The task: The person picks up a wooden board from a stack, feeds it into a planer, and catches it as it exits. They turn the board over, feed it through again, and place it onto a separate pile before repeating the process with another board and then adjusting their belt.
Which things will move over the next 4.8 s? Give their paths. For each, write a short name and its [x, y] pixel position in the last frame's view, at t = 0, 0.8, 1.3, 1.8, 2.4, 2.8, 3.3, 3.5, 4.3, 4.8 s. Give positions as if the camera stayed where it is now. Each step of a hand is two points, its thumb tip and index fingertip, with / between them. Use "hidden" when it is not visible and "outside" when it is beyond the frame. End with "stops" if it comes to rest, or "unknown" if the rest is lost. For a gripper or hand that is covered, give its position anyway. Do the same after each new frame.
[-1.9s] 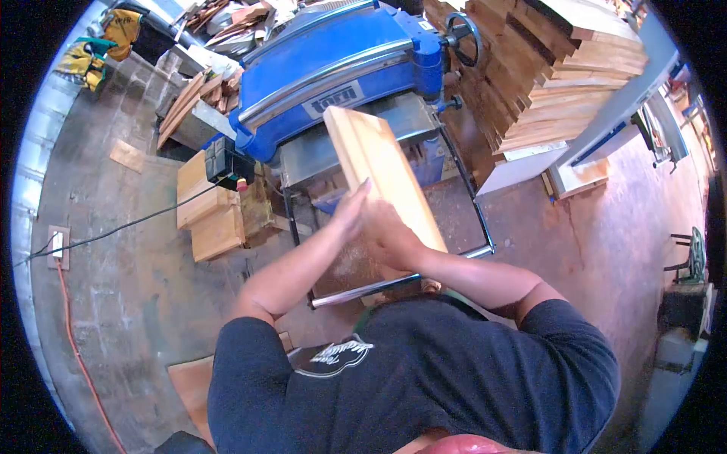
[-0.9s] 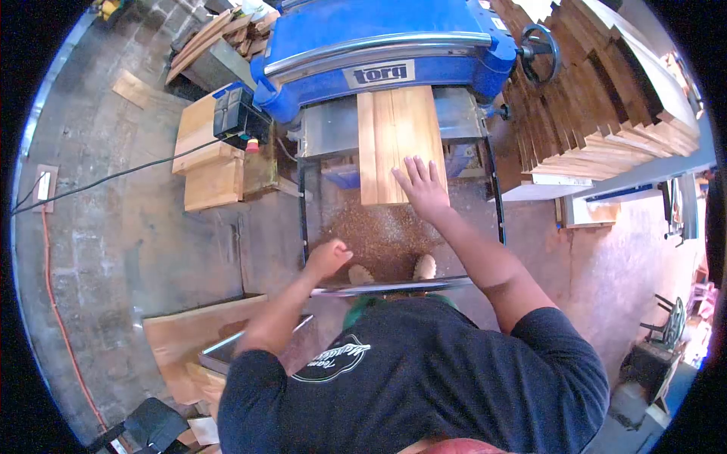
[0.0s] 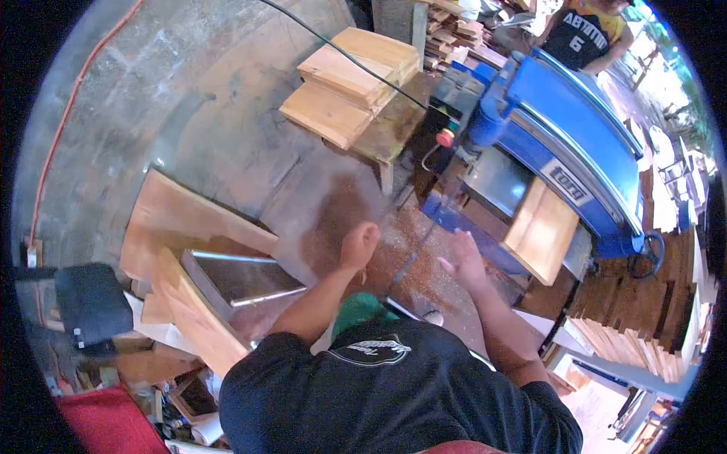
wooden board: [342, 75] [350, 71] [344, 74] [343, 131] [351, 186] [447, 245] [498, 292] [510, 277] [504, 262] [518, 249]
left hand: [378, 233]/[376, 230] [374, 97]/[356, 91] [351, 90]/[349, 95] [323, 134]/[324, 152] [320, 221]/[323, 217] [445, 157]/[443, 163] [450, 305]/[442, 301] [460, 285]/[452, 285] [473, 326]/[470, 331] [484, 339]/[482, 339]
right hand: [442, 259]/[450, 236] [420, 205]/[424, 204] [418, 207]/[422, 206] [419, 207]/[423, 207] [377, 236]/[382, 219] [453, 321]/[461, 288] [498, 328]/[497, 313] [514, 318]/[510, 303] [440, 317]/[458, 292] [486, 300]/[493, 276]

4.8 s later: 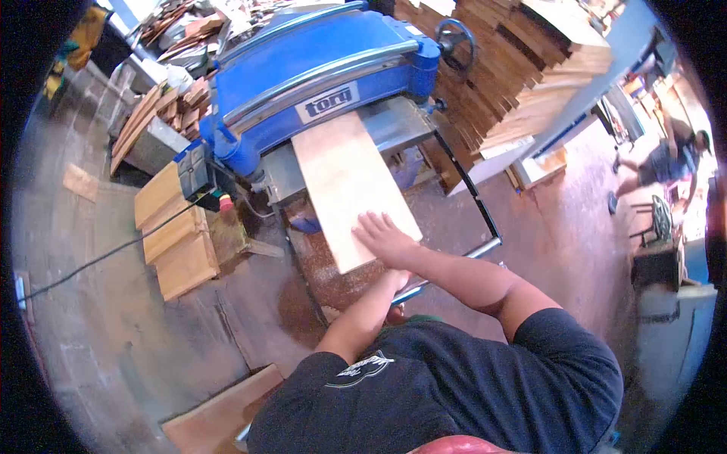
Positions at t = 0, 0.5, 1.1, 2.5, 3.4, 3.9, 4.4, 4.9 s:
wooden board: [352, 187] [342, 165] [332, 138] [332, 138] [332, 138] [332, 138] [332, 138] hidden
wooden board: [174, 233] [174, 233] [174, 233] [190, 265] [253, 278] [265, 225] [235, 227] [185, 309]
left hand: [426, 258]/[428, 257] [352, 280]/[351, 279] [267, 289]/[271, 287] [188, 283]/[203, 283] [258, 338]/[264, 331] [258, 292]/[269, 278] [246, 309]/[250, 289] [211, 240]/[229, 217]
right hand: [375, 246]/[355, 229] [371, 206]/[344, 189] [323, 232]/[303, 208] [264, 257]/[264, 254] [251, 251]/[248, 236] [347, 267]/[333, 242] [345, 288]/[332, 252] [354, 372]/[310, 354]

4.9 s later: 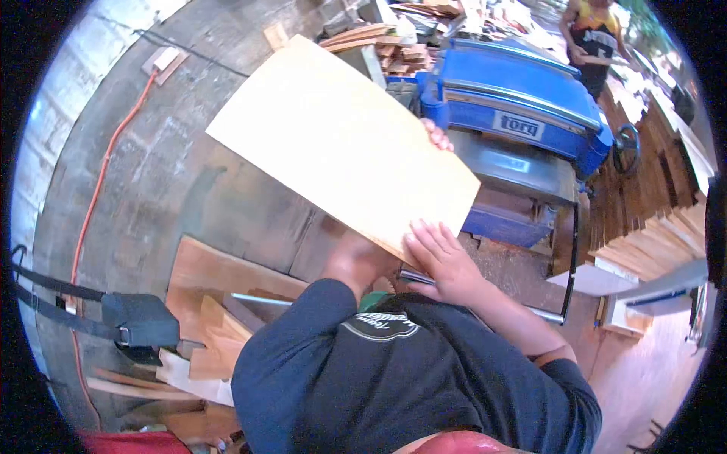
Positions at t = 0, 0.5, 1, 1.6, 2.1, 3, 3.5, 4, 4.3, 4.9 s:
wooden board: [346, 148] [432, 154] [506, 216] [516, 179] [512, 173] [503, 147] stops
wooden board: [335, 96] [335, 96] [335, 96] [335, 96] [335, 96] [335, 96] [342, 95] [341, 100] [339, 131] [332, 195]
left hand: [406, 125]/[430, 123] [450, 156]/[483, 168] [470, 211]/[488, 224] [435, 243]/[435, 242] [431, 243]/[433, 243] [358, 129]/[354, 126] [364, 109]/[353, 100] [345, 114]/[343, 118] [328, 143]/[333, 149] [319, 247]/[322, 247]
right hand: [415, 283]/[409, 235] [464, 259]/[447, 242] [488, 283]/[478, 253] [504, 222]/[494, 198] [506, 209]/[496, 184] [406, 184]/[411, 180] [420, 206]/[420, 206] [414, 188]/[414, 182] [409, 178]/[410, 175] [361, 221]/[369, 215]

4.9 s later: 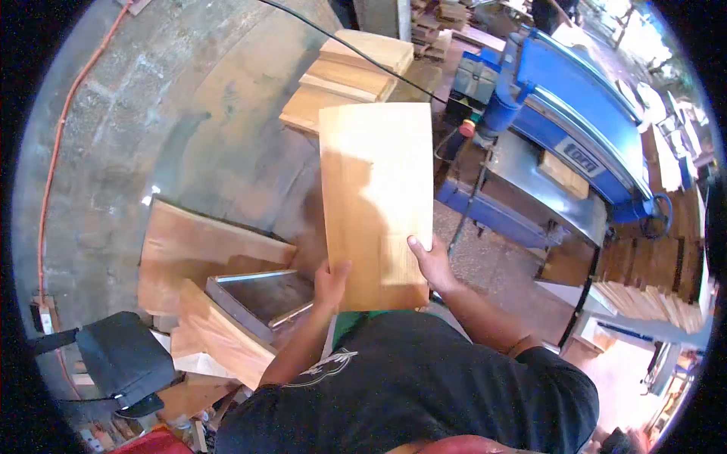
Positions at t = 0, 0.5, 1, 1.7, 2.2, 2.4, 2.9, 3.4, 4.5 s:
wooden board: [377, 204] [429, 256] [527, 272] [558, 246] [559, 238] [563, 222] [562, 211] [568, 185] [568, 185]
wooden board: [307, 110] [307, 110] [307, 110] [307, 110] [307, 110] [307, 110] [307, 110] [307, 110] [331, 135]
left hand: [344, 259]/[344, 255] [407, 142]/[412, 142] [476, 312]/[470, 304] [520, 269]/[511, 276] [525, 264]/[517, 276] [532, 249]/[525, 252] [536, 240]/[524, 246] [412, 241]/[411, 242] [324, 139]/[327, 144]
right hand: [408, 242]/[413, 230] [450, 304]/[453, 292] [538, 297]/[528, 294] [530, 309]/[539, 284] [540, 291]/[543, 268] [551, 268]/[552, 243] [554, 249]/[556, 224] [471, 257]/[473, 242] [446, 201]/[448, 195]

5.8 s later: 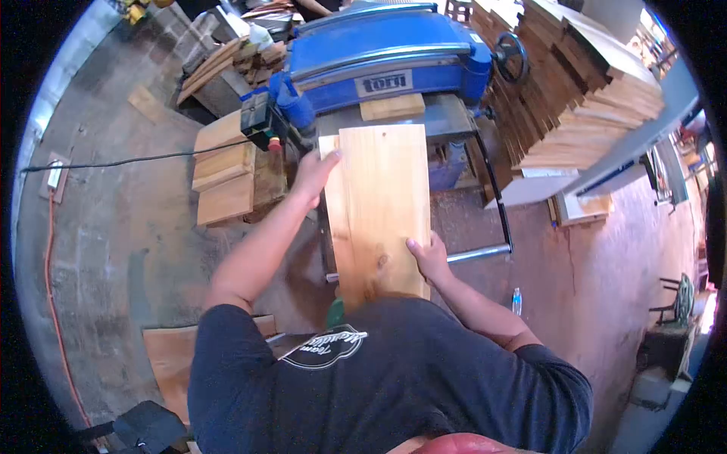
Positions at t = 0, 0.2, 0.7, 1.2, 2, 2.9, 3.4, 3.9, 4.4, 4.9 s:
wooden board: [378, 213] [400, 208] [414, 163] [417, 149] [413, 137] [406, 124] [405, 112] stops
wooden board: [225, 201] [225, 201] [225, 201] [225, 201] [225, 201] [225, 201] [225, 201] [212, 206] [223, 236] [241, 234]
left hand: [343, 157]/[346, 156] [376, 227]/[374, 225] [395, 201]/[394, 210] [395, 179]/[391, 185] [395, 158]/[390, 171] [292, 253]/[297, 253] [262, 227]/[266, 231] [237, 207]/[241, 212] [240, 255]/[247, 260] [282, 284]/[276, 276]
right hand: [409, 239]/[415, 232] [424, 217]/[428, 221] [424, 220]/[419, 186] unknown

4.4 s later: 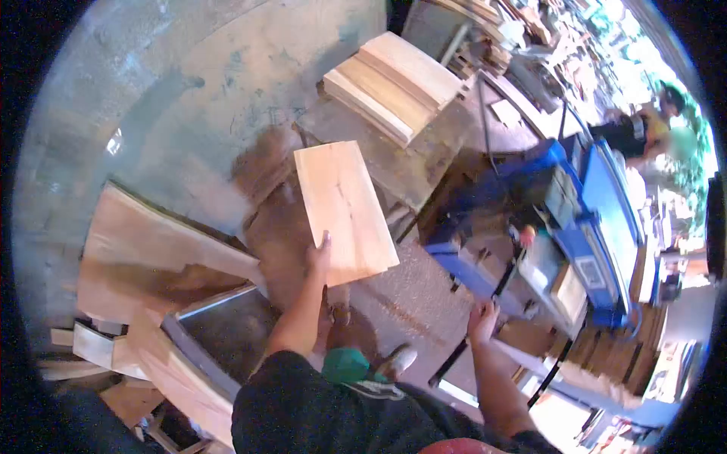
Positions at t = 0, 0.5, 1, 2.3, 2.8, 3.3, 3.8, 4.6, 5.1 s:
wooden board: [345, 211] [490, 358] [568, 366] [545, 362] [558, 329] [562, 316] [565, 313] [571, 284] [571, 284]
left hand: [329, 234]/[325, 239] [443, 407]/[435, 388] [529, 406]/[529, 389] [538, 343]/[533, 344] [536, 342]/[518, 340] [547, 319]/[526, 323] [498, 343]/[484, 346] [395, 129]/[394, 137] [388, 138]/[381, 139]
right hand: [477, 307]/[484, 299] [525, 394]/[530, 370] [533, 432]/[537, 414] [517, 407]/[526, 397] [529, 365]/[540, 349] [539, 342]/[549, 325] [543, 334]/[555, 313] [478, 285]/[481, 281] [479, 287]/[481, 279]

